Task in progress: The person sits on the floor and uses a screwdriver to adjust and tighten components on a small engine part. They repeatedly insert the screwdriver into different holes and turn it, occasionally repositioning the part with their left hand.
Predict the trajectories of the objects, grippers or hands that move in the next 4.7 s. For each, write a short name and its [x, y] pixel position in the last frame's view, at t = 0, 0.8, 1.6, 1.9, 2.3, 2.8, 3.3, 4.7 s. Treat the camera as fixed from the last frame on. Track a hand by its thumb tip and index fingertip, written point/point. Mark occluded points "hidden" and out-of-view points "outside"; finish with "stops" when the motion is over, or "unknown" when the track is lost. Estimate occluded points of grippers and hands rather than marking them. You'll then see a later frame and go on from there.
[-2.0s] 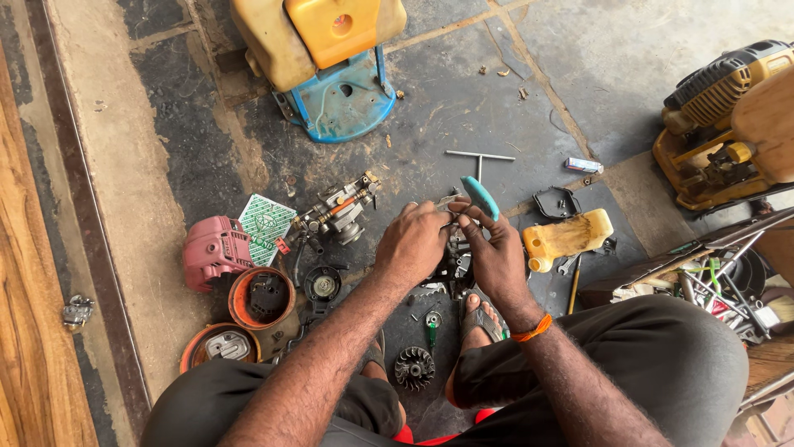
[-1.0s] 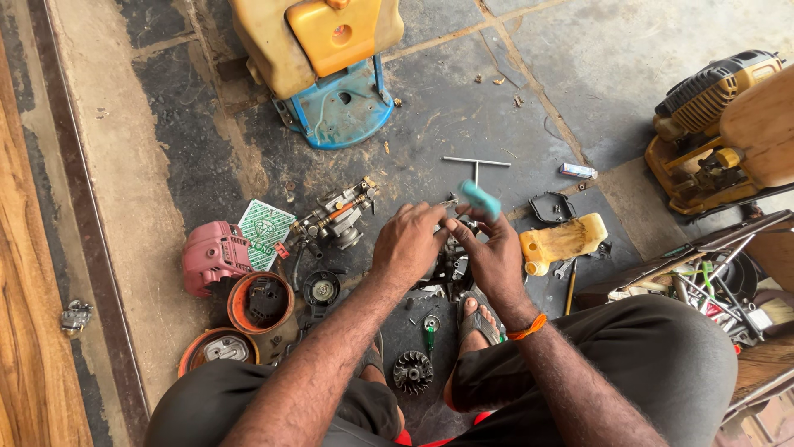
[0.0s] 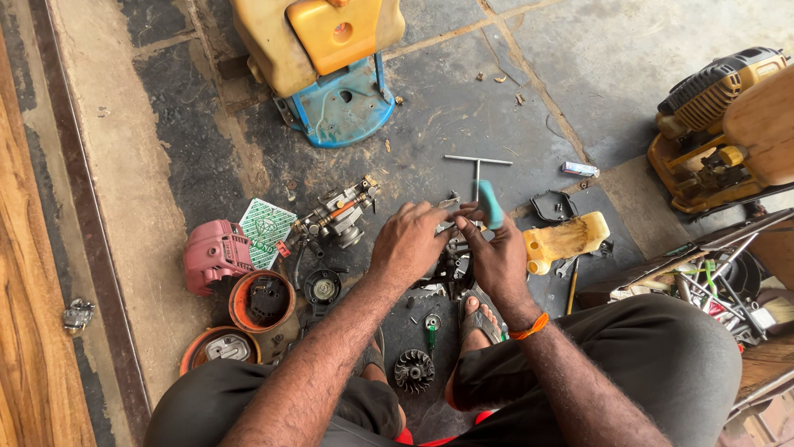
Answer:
left hand: [450, 238]/[442, 221] [450, 242]/[437, 218] [441, 241]/[435, 230] [445, 243]/[437, 228] [442, 242]/[433, 227] [433, 238]/[435, 232] stops
right hand: [456, 223]/[459, 217] [458, 222]/[464, 217] [457, 223]/[455, 212] [459, 224]/[466, 222] [452, 226]/[459, 213] [457, 223]/[458, 213] [461, 224]/[457, 209] [596, 356]/[597, 355]

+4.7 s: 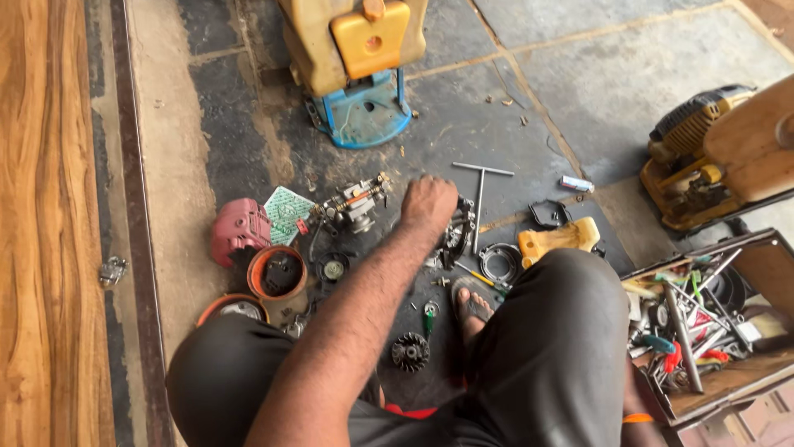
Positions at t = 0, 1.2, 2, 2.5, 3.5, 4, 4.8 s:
left hand: [435, 206]/[434, 197] [340, 197]/[345, 208] [358, 265]/[360, 265] [349, 237]/[348, 233] [359, 244]/[354, 260] [362, 234]/[344, 230] [414, 256]/[406, 192]
right hand: [580, 325]/[581, 327] [485, 210]/[492, 199] [470, 212]/[477, 185] [475, 214]/[478, 192] [466, 257]/[459, 215] [458, 292]/[455, 245] [491, 218]/[515, 206]

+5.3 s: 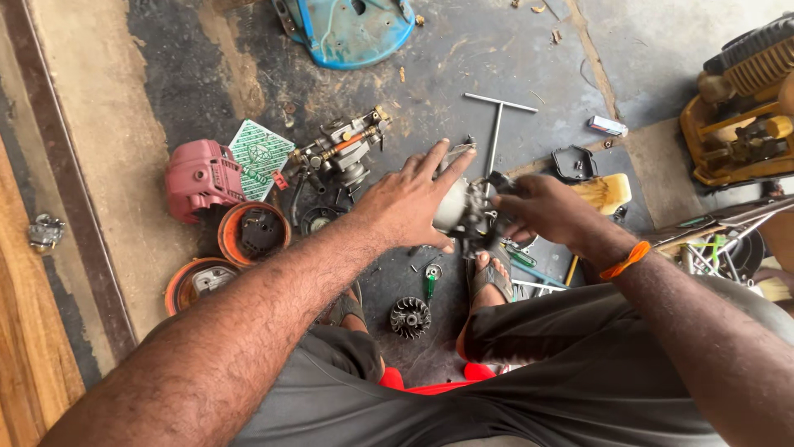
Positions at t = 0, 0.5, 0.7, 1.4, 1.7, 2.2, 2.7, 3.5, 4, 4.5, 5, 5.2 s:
teal T-handle screwdriver: hidden hidden hidden hidden hidden hidden hidden hidden hidden [531, 320] [557, 275] [573, 247]
grey metal engine block: [462, 205] [443, 196] [442, 197] [448, 196] [450, 194] [442, 194] [434, 209] [430, 200] [403, 198] [360, 188] [373, 191] [407, 192]
left hand: [439, 253]/[466, 149] [431, 239]/[438, 157] [426, 241]/[443, 153] [404, 215]/[436, 157] [423, 242]/[432, 154] [416, 237]/[428, 156] [430, 222]/[432, 151] [417, 174]/[400, 153] [399, 177]/[392, 163] [364, 167]/[354, 177] [370, 170]/[349, 185] [388, 165]/[360, 175]
right hand: [493, 197]/[499, 209] [480, 181]/[498, 168] [484, 192]/[500, 184] [464, 219]/[481, 205] [470, 243]/[485, 229] [483, 248]/[509, 226] [476, 228]/[481, 214] [561, 162]/[568, 118] [657, 325]/[619, 287] [558, 333]/[558, 331] [521, 327]/[529, 303] [527, 310]/[536, 296]

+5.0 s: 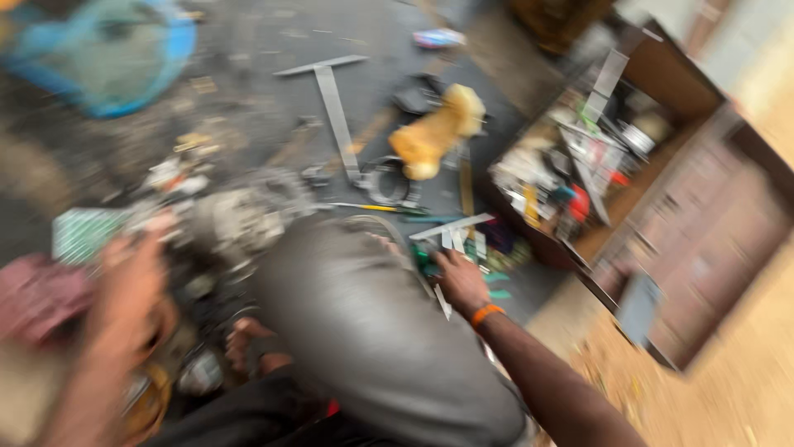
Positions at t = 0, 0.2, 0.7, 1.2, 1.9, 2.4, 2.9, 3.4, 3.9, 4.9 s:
teal T-handle screwdriver: [408, 230] [387, 204] [273, 59] [186, 175] [184, 181] hidden hidden hidden [173, 252] [188, 281]
grey metal engine block: [221, 223] [244, 214] [238, 214] [236, 213] [242, 217] [246, 219] [246, 215] [249, 227] [257, 222] [264, 222]
left hand: [161, 221]/[160, 243] [175, 207]/[169, 226] [172, 193]/[181, 207] [171, 194]/[174, 205] [178, 198]/[183, 207] [183, 198]/[187, 208] [191, 193]/[181, 203] [212, 204]/[222, 209] [202, 194]/[195, 194] [210, 190]/[200, 190]
right hand: [433, 280]/[431, 252] [437, 258]/[441, 240] [270, 116]/[302, 85] [167, 205]/[210, 175] [164, 205]/[213, 183] [185, 208]/[234, 177] [184, 187]/[217, 186] [179, 294]/[188, 240] [189, 270]/[170, 232] [169, 252]/[147, 284]

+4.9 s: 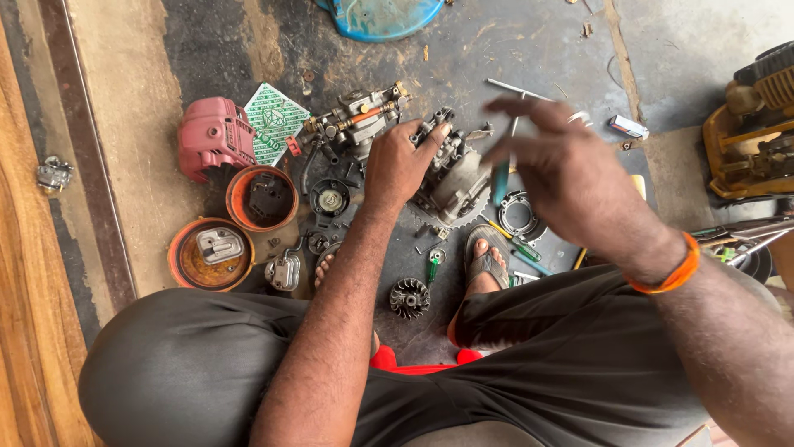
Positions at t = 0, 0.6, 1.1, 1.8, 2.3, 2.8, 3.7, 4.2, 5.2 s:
teal T-handle screwdriver: [500, 181] [477, 173] [555, 105] [554, 114] [528, 107] [532, 106] [539, 103] [531, 88] [526, 99]
grey metal engine block: [452, 176] [449, 175] [452, 175] [456, 174] [458, 174] [462, 181] [477, 177] [469, 175] [478, 174]
left hand: [443, 128]/[416, 123] [443, 128]/[416, 123] [444, 127]/[415, 123] [442, 129]/[415, 127] [444, 127]/[418, 125] [455, 131]/[430, 129] [460, 129]/[441, 136] [444, 119]/[429, 132] [458, 125]/[440, 134]
right hand: [515, 154]/[488, 166] [488, 196]/[463, 152] [532, 124]/[573, 113] [529, 121]/[561, 123] [513, 116]/[538, 117] [494, 118]/[544, 124] [521, 100]/[553, 107] [514, 83]/[543, 92] [509, 98]/[543, 112]

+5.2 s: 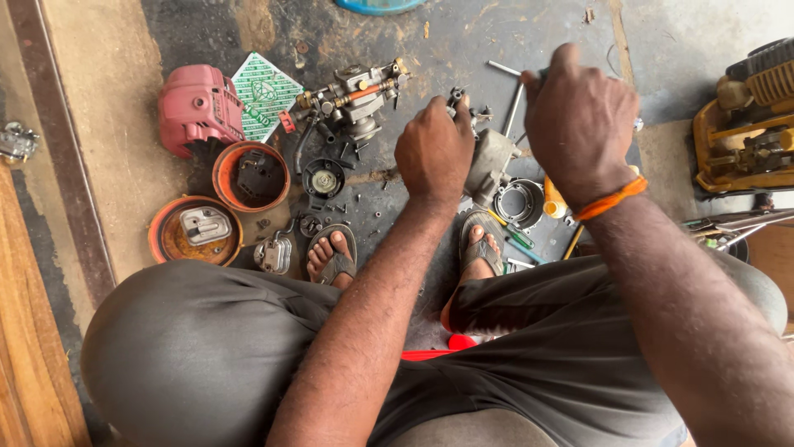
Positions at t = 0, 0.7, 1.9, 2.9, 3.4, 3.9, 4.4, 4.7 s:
teal T-handle screwdriver: [542, 77] [545, 77] hidden [505, 114] [568, 77] [560, 111] [550, 114] [530, 117]
grey metal engine block: [484, 155] [470, 154] [462, 158] [448, 158] stops
left hand: [466, 103]/[445, 112] [453, 99]/[435, 109] [461, 96]/[443, 103] [444, 100]/[418, 91] [468, 113]/[445, 105] [459, 100]/[427, 94] [463, 101]/[436, 103] [466, 99]/[440, 106]
right hand: [524, 75]/[559, 91] [516, 68]/[555, 82] [504, 85]/[543, 87] [471, 133]/[499, 113] [523, 83]/[555, 73] [522, 121]/[550, 107] [516, 121]/[540, 108] [499, 127]/[520, 114]

